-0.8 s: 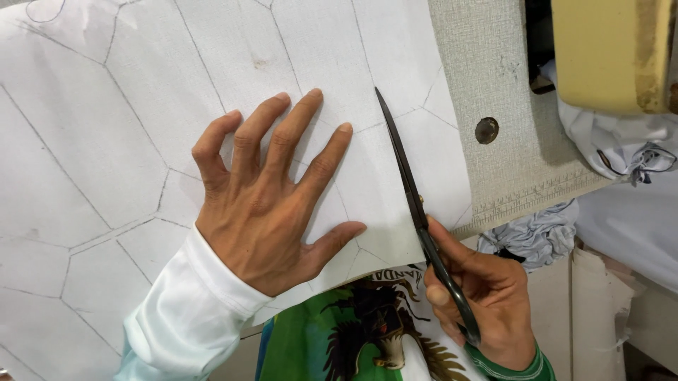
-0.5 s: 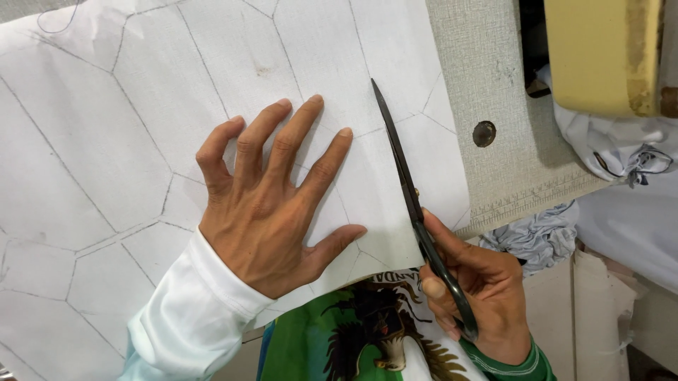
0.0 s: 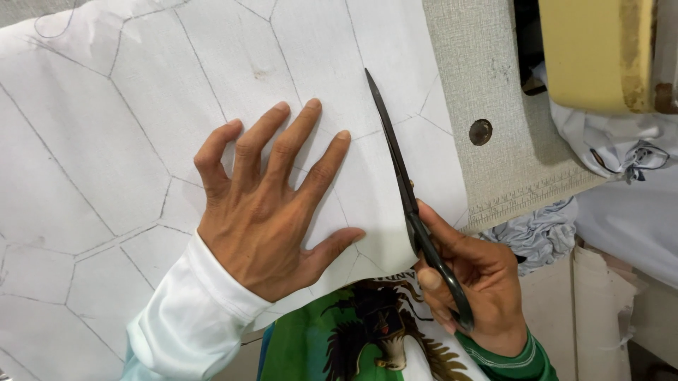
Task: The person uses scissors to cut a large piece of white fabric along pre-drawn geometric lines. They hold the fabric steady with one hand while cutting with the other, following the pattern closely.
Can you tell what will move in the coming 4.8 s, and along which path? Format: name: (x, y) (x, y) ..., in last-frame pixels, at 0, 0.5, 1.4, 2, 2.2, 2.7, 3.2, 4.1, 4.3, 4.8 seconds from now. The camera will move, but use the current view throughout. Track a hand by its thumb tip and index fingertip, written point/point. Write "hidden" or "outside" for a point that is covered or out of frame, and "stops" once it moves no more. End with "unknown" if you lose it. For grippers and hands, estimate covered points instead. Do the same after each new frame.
black tailor scissors: (409, 199) (407, 197) (403, 186) (401, 176) (401, 173) (397, 165) (395, 156) (392, 144) (390, 137) (389, 133)
right hand: (423, 277)/(424, 209) (429, 279)/(424, 211) (414, 264)/(419, 197) (416, 258)/(417, 187) (413, 254)/(416, 184) (412, 248)/(413, 177) (409, 237)/(409, 166) (409, 225)/(409, 155) (409, 217)/(408, 146) (404, 213)/(403, 142)

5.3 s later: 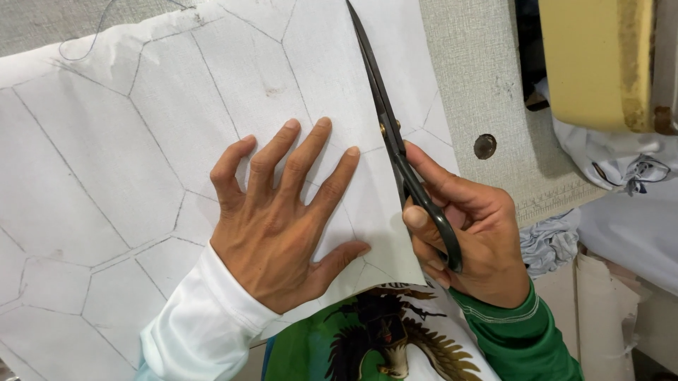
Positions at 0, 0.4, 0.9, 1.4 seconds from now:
black tailor scissors: (392, 135) (392, 130) (392, 126) (388, 118)
right hand: (409, 215)/(407, 145) (410, 206)/(406, 137) (409, 203)/(405, 136) (407, 193)/(402, 124)

